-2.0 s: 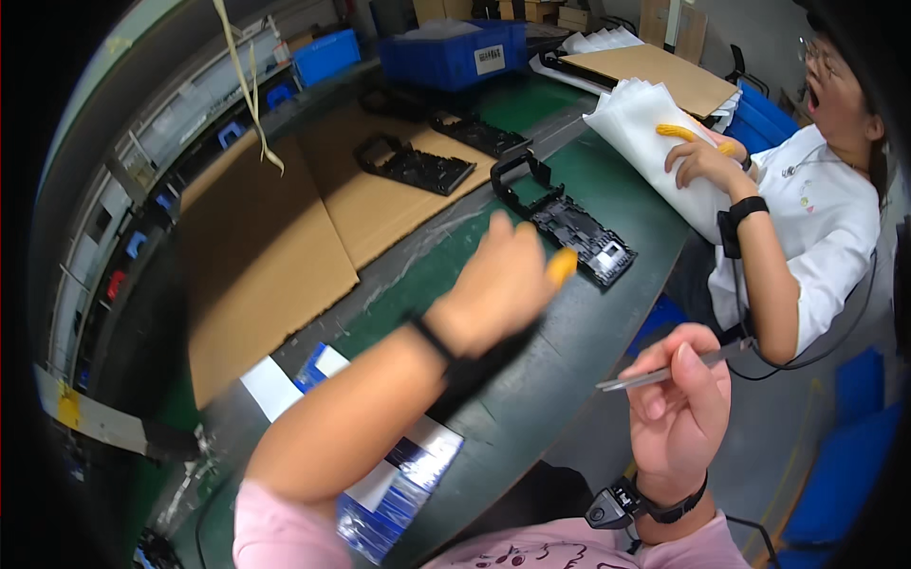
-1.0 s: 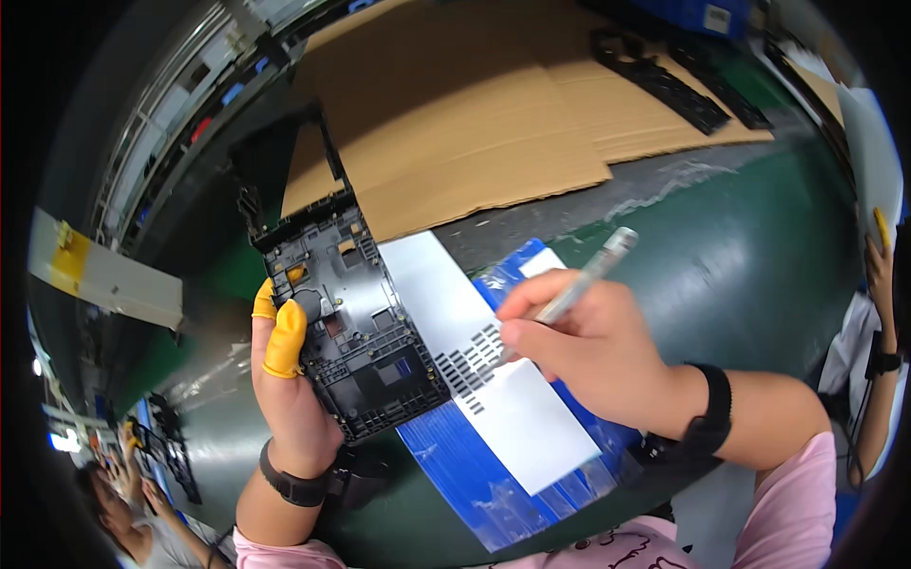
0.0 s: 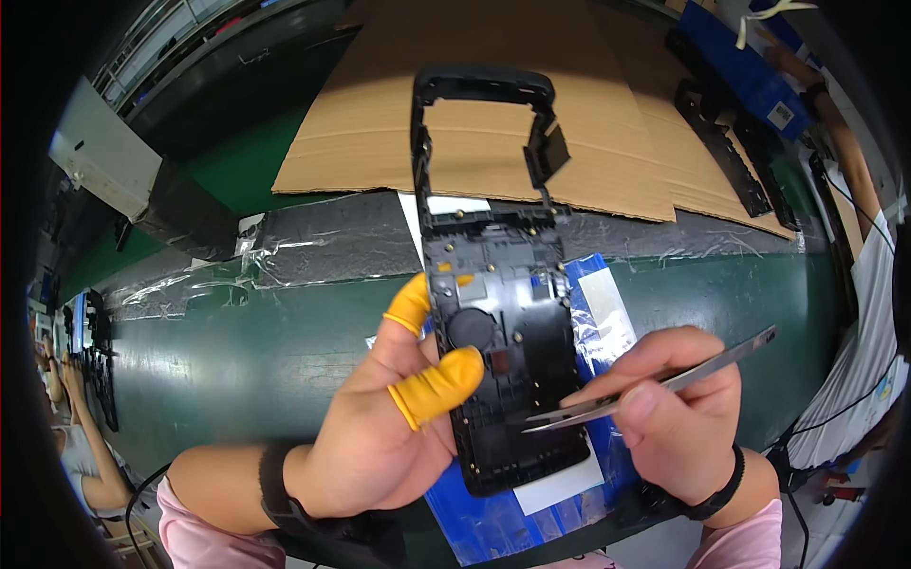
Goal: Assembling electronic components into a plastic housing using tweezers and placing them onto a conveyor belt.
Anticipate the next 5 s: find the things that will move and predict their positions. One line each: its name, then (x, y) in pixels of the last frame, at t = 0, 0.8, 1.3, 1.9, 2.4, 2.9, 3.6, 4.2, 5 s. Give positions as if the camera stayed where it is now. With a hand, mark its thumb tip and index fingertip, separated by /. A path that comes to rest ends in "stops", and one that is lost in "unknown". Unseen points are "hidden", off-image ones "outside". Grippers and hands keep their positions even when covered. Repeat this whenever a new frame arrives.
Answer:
metal tweezers: (655, 387) (641, 400) (669, 336) (618, 348) (657, 376) (656, 389) (651, 380) (697, 289) (726, 310)
black plastic housing: (498, 299) (499, 299) (366, 207) (381, 222) (439, 259) (522, 320) (518, 308) (407, 445) hidden
left hand: (473, 351)/(464, 264) (490, 389)/(464, 276) (401, 318)/(330, 177) (282, 233)/(335, 177) (430, 321)/(414, 227) (503, 401)/(496, 283) (503, 400)/(493, 279) (362, 503)/(380, 417) (110, 275)/(110, 264)
right hand: (630, 396)/(622, 364) (603, 419)/(598, 382) (639, 336)/(633, 307) (573, 359)/(565, 339) (630, 376)/(616, 348) (625, 393)/(620, 356) (615, 384)/(608, 349) (674, 274)/(664, 260) (719, 292)/(712, 285)

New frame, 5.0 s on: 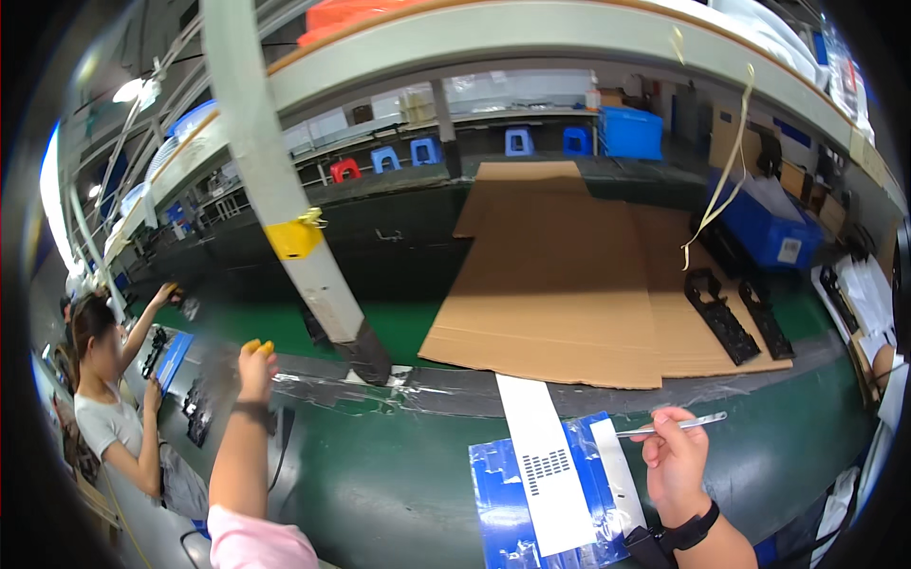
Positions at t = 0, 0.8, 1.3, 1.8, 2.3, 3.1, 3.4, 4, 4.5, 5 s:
metal tweezers: (672, 425) (645, 430) (627, 446) (701, 436) (654, 447) (660, 455) (678, 470) (673, 492) (673, 490) (676, 455)
black plastic housing: (722, 319) (718, 321) (710, 322) (579, 328) (498, 365) (516, 380) (534, 395) (554, 411) (538, 397) (523, 383)
left hand: (265, 349)/(264, 342) (704, 313)/(688, 311) (705, 315)/(690, 312) (562, 328)/(566, 313) (473, 355)/(478, 337) (488, 377)/(504, 358) (514, 396)/(526, 377) (529, 420)/(541, 396) unknown
right hand: (665, 416)/(663, 413) (712, 425)/(703, 426) (691, 444)/(679, 445) (709, 422)/(702, 419) (608, 429)/(606, 422) (605, 438)/(601, 432) (617, 440)/(613, 424) (603, 459)/(601, 443) (603, 459)/(599, 443) (621, 430)/(616, 414)

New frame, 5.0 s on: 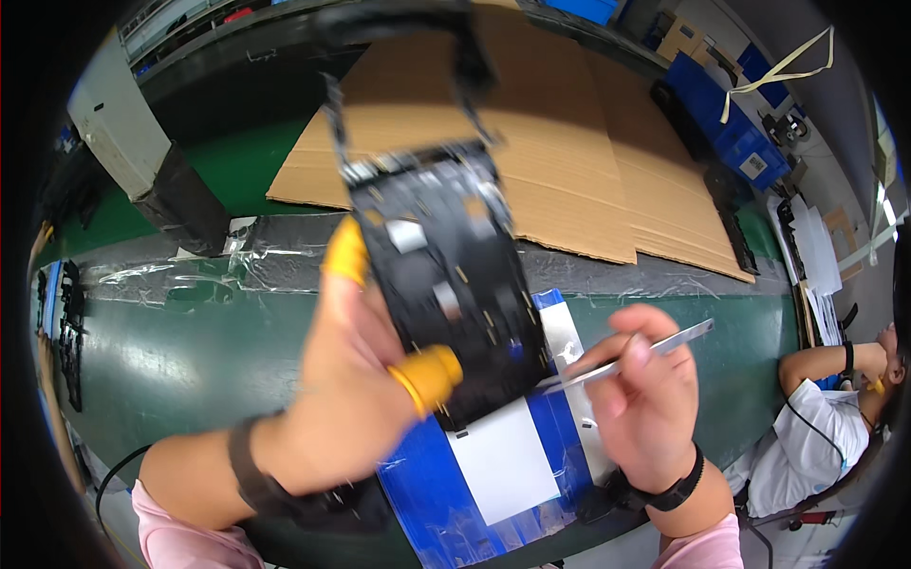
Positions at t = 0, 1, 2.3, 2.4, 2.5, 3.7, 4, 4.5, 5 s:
metal tweezers: (629, 358) (640, 389) (624, 393) (623, 392) (624, 387) (652, 388) stops
black plastic housing: (434, 242) (492, 304) (514, 325) (513, 324) (514, 320) hidden (112, 181) (57, 221) (57, 221)
left hand: (461, 364)/(400, 206) (453, 311)/(470, 265) (491, 369)/(496, 296) (491, 370)/(496, 296) (490, 368)/(495, 292) (101, 198)/(117, 191) (153, 207)/(151, 195) (140, 229)/(146, 211) (145, 230)/(151, 212)
right hand: (628, 354)/(616, 322) (620, 389)/(616, 358) (603, 392)/(597, 361) (602, 391)/(596, 360) (604, 384)/(598, 354) (561, 566)/(552, 562) outside/(566, 568) outside/(687, 561) outside/(702, 561)

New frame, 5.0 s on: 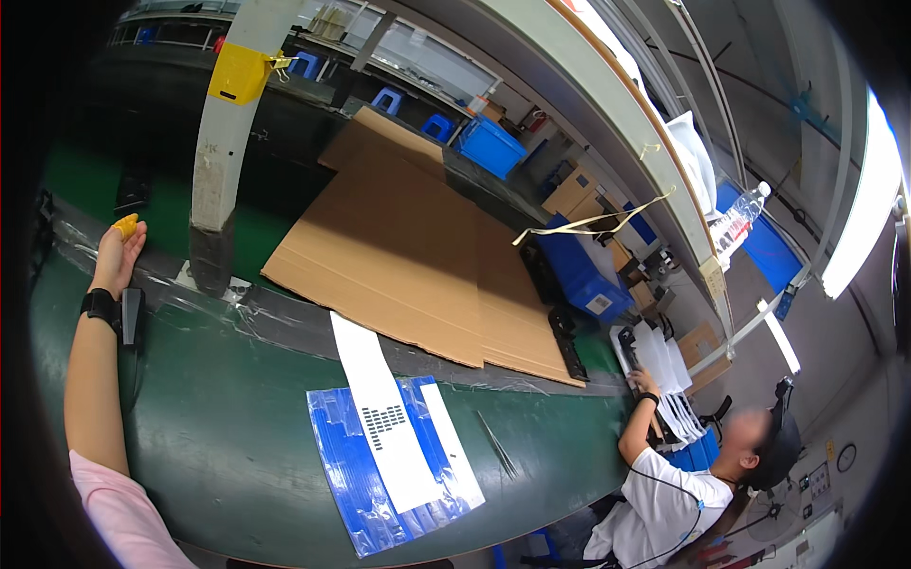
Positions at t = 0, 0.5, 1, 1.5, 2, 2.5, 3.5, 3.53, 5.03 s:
left hand: (124, 230)/(134, 217) (120, 230)/(132, 217) (106, 218)/(119, 212) unknown

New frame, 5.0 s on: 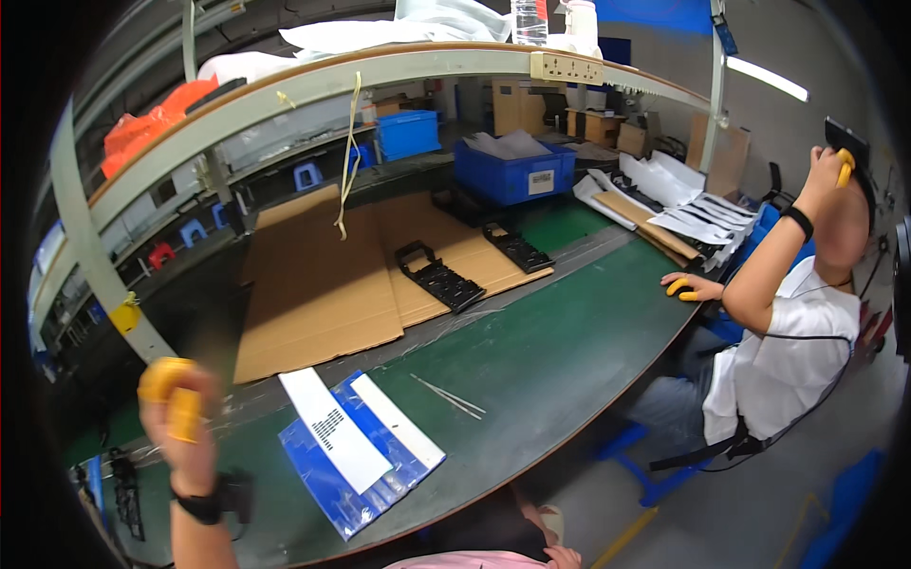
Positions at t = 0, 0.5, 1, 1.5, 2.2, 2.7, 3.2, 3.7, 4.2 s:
left hand: (201, 401)/(202, 380) (330, 455)/(317, 420) (268, 461)/(241, 428) (525, 428)/(567, 410) (821, 442)/(815, 442) (830, 492)/(824, 493) (838, 443)/(834, 443) (865, 413)/(863, 412) (880, 372)/(879, 371)
right hand: (549, 561)/(546, 551) (577, 532)/(577, 522) (527, 403)/(555, 373) (539, 392)/(556, 376) outside unknown

